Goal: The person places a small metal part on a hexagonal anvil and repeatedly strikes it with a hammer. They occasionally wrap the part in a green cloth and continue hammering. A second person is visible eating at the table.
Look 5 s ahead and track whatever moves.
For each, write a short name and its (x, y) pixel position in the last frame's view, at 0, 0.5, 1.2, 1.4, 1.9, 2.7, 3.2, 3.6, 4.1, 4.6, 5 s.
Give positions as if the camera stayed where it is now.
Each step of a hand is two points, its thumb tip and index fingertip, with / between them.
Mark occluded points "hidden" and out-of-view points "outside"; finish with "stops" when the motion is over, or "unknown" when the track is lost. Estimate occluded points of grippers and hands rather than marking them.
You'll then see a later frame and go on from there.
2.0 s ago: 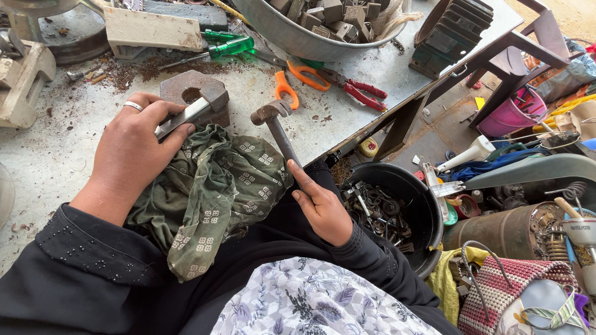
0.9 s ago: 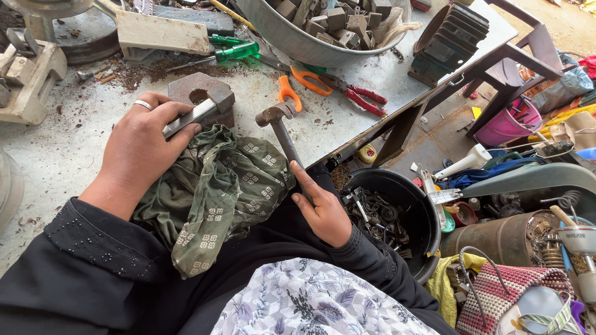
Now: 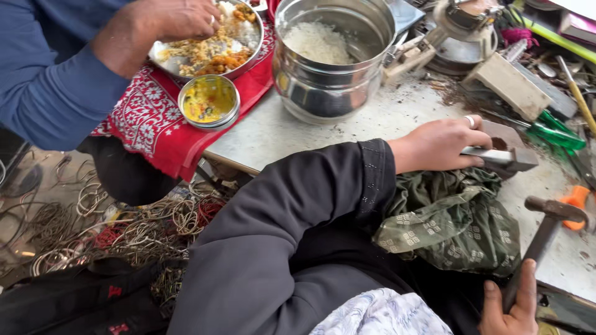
claw hammer with dark handle: (540, 244) (535, 241) (539, 241) (540, 240) (535, 238) (545, 240) outside outside outside outside (554, 236)
small silver metal part with dark block end: (498, 156) (491, 154) (494, 154) (495, 154) (492, 154) (498, 151) (507, 152) (513, 153) (509, 150) (510, 150) (506, 144)
left hand: (481, 164)/(487, 147) (478, 163)/(479, 147) (479, 163)/(484, 147) (479, 162)/(484, 147) (477, 163)/(484, 147) (484, 162)/(491, 145) (490, 160)/(497, 145) (494, 160)/(500, 146) (493, 158)/(499, 145) (498, 154)/(492, 145) (485, 144)/(489, 136)
right hand: (488, 284)/(531, 267) (485, 282)/(527, 260) (487, 283)/(531, 261) (488, 284)/(532, 262) (485, 282)/(529, 260) (500, 282)/(534, 260) (562, 273)/outside (588, 272)/outside outside (559, 278)/outside (526, 284)/(561, 259)

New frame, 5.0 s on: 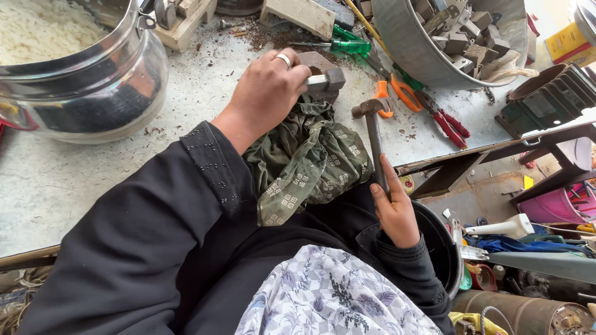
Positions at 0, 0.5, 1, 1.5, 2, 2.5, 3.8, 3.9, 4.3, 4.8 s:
claw hammer with dark handle: (375, 141) (518, 104) (450, 96) (379, 139) (377, 138) (370, 139) (381, 110) (385, 120) (376, 139) (389, 102)
left hand: (301, 86)/(301, 78) (303, 93)/(307, 83) (307, 94)/(311, 81) (303, 96)/(304, 81) (312, 96)/(307, 77) (309, 93)/(304, 78) (301, 90)/(296, 80) stops
right hand: (374, 188)/(385, 156) (423, 169)/(444, 147) (397, 163)/(427, 124) (376, 184)/(387, 154) (374, 188)/(384, 158) (369, 188)/(379, 157) (378, 170)/(390, 134) (382, 177)/(394, 143) (375, 186)/(384, 156) (381, 158)/(391, 128)

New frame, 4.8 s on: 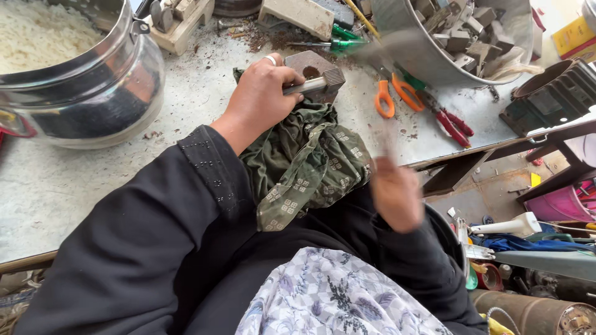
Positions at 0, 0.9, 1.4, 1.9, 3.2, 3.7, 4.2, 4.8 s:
claw hammer with dark handle: (387, 107) (389, 120) (371, 133) (374, 134) (366, 127) (421, 110) (362, 150) (363, 150)
small silver metal part with dark block end: (314, 84) (310, 75) (307, 69) (328, 26) (311, 39) (300, 33) (312, 32) (329, 25)
left hand: (301, 95)/(299, 80) (300, 84)/(296, 68) (318, 80)/(307, 43) (353, 33)/(345, 10) (339, 30)/(325, 36) (328, 31)/(315, 41) (347, 37)/(322, 28) (335, 36)/(333, 30)
right hand: (381, 163)/(390, 133) (392, 160)/(404, 130) (381, 176)/(387, 150) (381, 177)/(390, 153) (376, 191)/(387, 153) (402, 188)/(419, 155) (367, 201)/(377, 171) (368, 203)/(380, 168)

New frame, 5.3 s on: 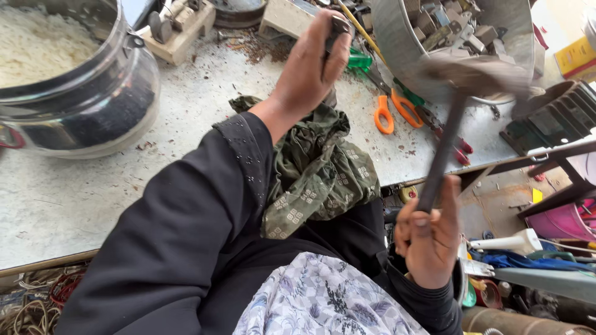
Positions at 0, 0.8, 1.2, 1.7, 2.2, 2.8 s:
claw hammer with dark handle: (451, 130) (364, 128) (381, 125) (365, 134) (365, 147) (473, 130)
small silver metal part with dark block end: (337, 30) (339, 29) (342, 20) (326, 22) (327, 42) hidden
left hand: (349, 42)/(343, 36) (344, 37)/(349, 40) (346, 33)/(351, 37) (332, 26)/(340, 32) (353, 44)/(338, 48) (339, 35)/(343, 50)
right hand: (421, 219)/(455, 182) (377, 197)/(386, 166) (377, 201)/(379, 180) (382, 196)/(387, 159) (381, 202)/(394, 170) (433, 198)/(468, 174)

